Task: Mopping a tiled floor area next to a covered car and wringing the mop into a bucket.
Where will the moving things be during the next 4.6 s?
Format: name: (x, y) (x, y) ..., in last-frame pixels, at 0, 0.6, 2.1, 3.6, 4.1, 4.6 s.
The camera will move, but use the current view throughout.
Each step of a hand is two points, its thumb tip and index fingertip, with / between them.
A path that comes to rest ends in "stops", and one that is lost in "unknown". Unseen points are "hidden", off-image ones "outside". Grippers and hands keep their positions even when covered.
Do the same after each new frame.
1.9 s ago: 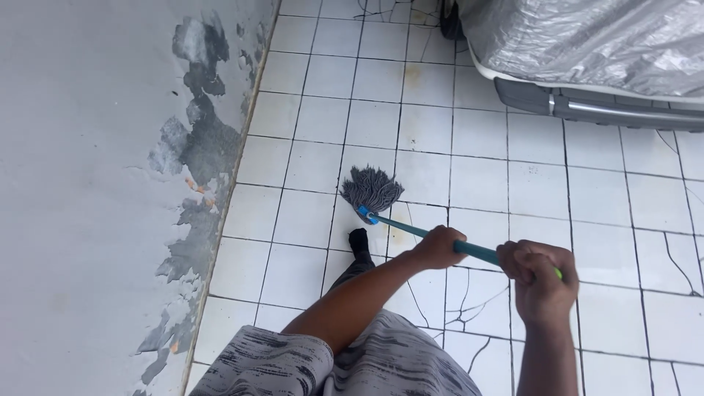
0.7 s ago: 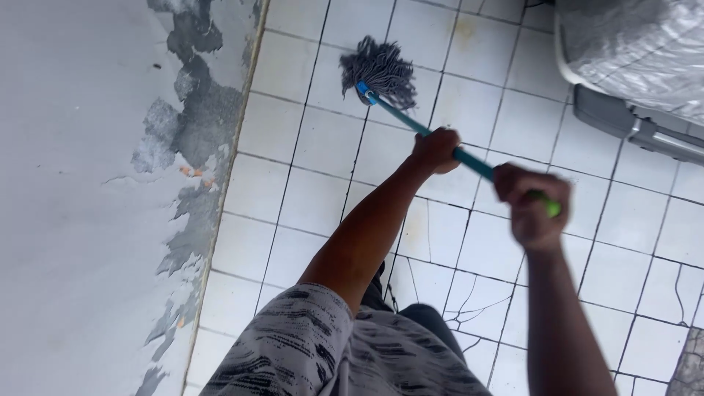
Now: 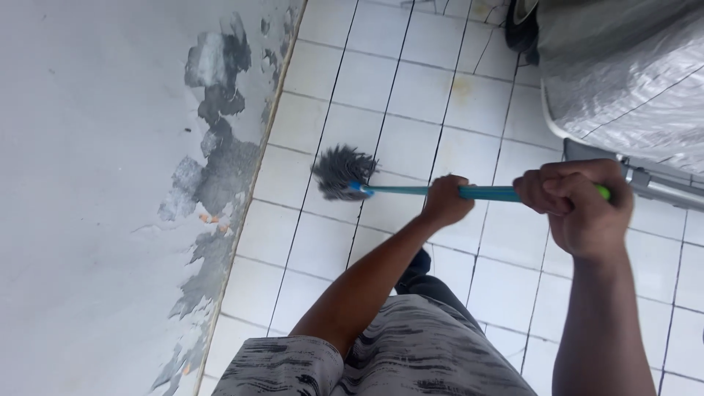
gray string mop with teal handle: (424, 190) (544, 184) outside outside outside outside
left hand: (474, 193)/(464, 204) (574, 209)/(555, 211) (292, 355)/(284, 366) outside outside outside
right hand: (555, 186)/(554, 213) (637, 229)/(622, 224) outside outside outside outside

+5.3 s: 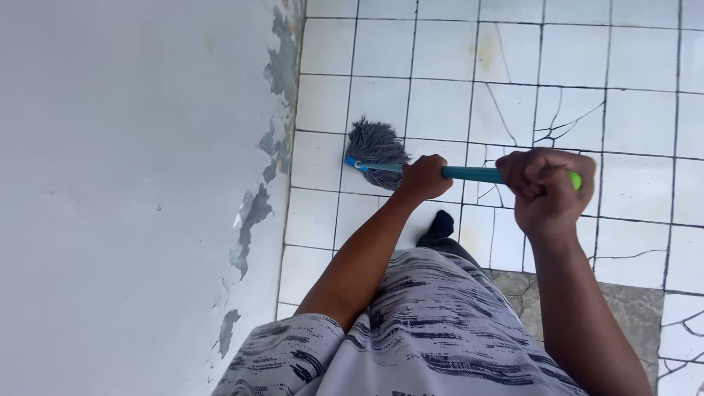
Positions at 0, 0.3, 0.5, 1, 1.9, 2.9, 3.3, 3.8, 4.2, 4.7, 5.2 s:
gray string mop with teal handle: (424, 172) (373, 184) (367, 201) (488, 267) (636, 372) outside outside outside outside outside (686, 359)
left hand: (448, 181)/(442, 183) (409, 180)/(396, 188) (400, 185)/(393, 199) (510, 247)/(500, 248) (634, 361)/(627, 356) (380, 323)/(380, 340) (459, 362)/(441, 367) outside outside outside (639, 324)/(627, 327)
right hand: (539, 171)/(536, 183) (443, 197)/(457, 217) (422, 205)/(428, 223) (635, 324)/(658, 359) outside outside outside outside unknown

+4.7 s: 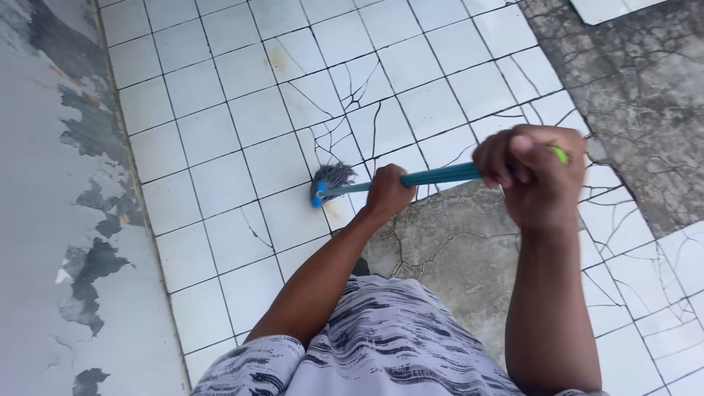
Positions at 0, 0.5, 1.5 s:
gray string mop with teal handle: (391, 183) (330, 163) outside
left hand: (411, 181)/(402, 188) (361, 174)/(356, 181) outside/(681, 95)
right hand: (521, 141)/(529, 186) (425, 71)/(411, 103) outside

